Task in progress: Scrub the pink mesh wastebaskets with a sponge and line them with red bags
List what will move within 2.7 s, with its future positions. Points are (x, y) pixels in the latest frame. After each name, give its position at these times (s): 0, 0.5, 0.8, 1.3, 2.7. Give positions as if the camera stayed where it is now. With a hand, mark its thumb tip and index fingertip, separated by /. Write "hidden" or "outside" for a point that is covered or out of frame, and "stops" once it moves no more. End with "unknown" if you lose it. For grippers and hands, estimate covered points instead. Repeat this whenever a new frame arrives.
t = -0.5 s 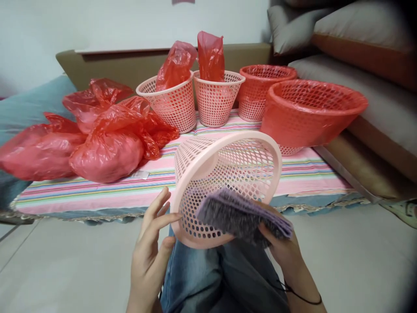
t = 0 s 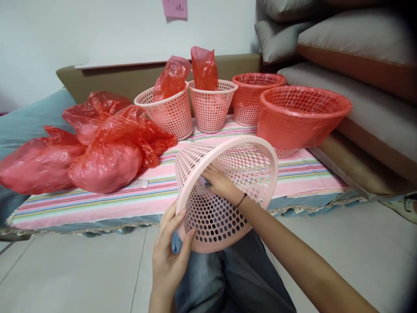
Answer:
pink mesh wastebasket: (223, 189) (219, 190) (219, 190) (213, 174) (202, 134)
gray scrubbing cloth with purple trim: (206, 180) (201, 187) (204, 198) (219, 222) (204, 151)
left hand: (191, 230)/(185, 212) (186, 215)/(174, 199) (184, 218)/(173, 206) (177, 193)/(162, 183) (190, 137)/(190, 123)
right hand: (209, 184)/(196, 172) (197, 197)/(194, 186) (203, 215)/(196, 202) (228, 241)/(215, 217) (195, 159)/(194, 151)

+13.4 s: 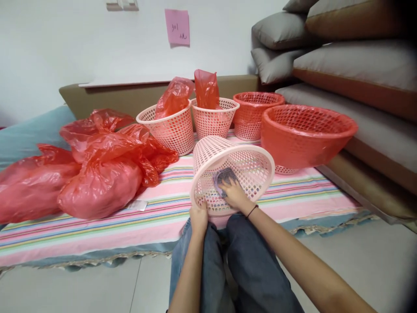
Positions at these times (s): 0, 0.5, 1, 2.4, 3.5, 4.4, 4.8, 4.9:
gray scrubbing cloth with purple trim: (225, 180) (227, 182) (215, 196) (225, 192) (238, 182) (223, 187) (228, 187) (228, 187)
left hand: (204, 200)/(204, 197) (204, 198)/(202, 198) (202, 199)/(201, 194) (203, 196)/(200, 194) (212, 201)/(211, 196) (203, 202)/(196, 193) (215, 202)/(204, 191) (208, 201)/(200, 192)
right hand: (224, 194)/(216, 182) (227, 191)/(225, 178) (216, 207)/(210, 193) (230, 199)/(228, 188) (238, 197)/(237, 179) (228, 202)/(224, 183) (234, 203)/(229, 183) (234, 203)/(228, 183)

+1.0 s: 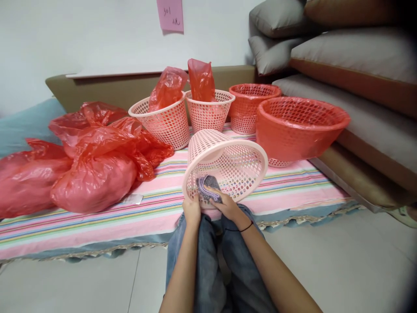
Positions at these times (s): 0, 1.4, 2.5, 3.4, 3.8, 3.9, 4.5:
gray scrubbing cloth with purple trim: (208, 190) (219, 185) (231, 175) (217, 181) (222, 181) (222, 181) (213, 187)
left hand: (196, 192)/(195, 188) (198, 189)/(194, 188) (206, 195)/(206, 189) (197, 195)/(190, 187) (209, 195)/(198, 185) (201, 194)/(194, 186) (193, 196)/(190, 191)
right hand: (209, 200)/(204, 186) (223, 192)/(221, 181) (231, 190)/(230, 172) (222, 194)/(217, 177) (227, 195)/(222, 177) (227, 196)/(221, 177) (219, 203)/(207, 190)

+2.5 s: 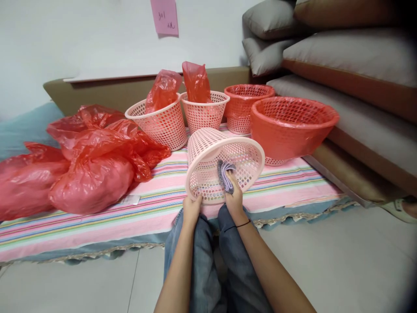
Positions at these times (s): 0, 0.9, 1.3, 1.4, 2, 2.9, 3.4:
pink mesh wastebasket: (223, 165) (213, 168) (217, 166) (219, 166) (214, 169) stops
gray scrubbing cloth with purple trim: (226, 175) (212, 180) (217, 180) (217, 180) (209, 187) (213, 187) (209, 185)
left hand: (202, 194)/(202, 189) (192, 195)/(185, 187) (204, 195)/(193, 185) (197, 194)/(190, 186) (189, 195)/(186, 191) stops
right hand: (227, 189)/(225, 172) (217, 194)/(212, 177) (223, 195)/(217, 176) (222, 195)/(216, 176) (214, 203)/(203, 190) (214, 203)/(204, 191) (203, 192)/(202, 181)

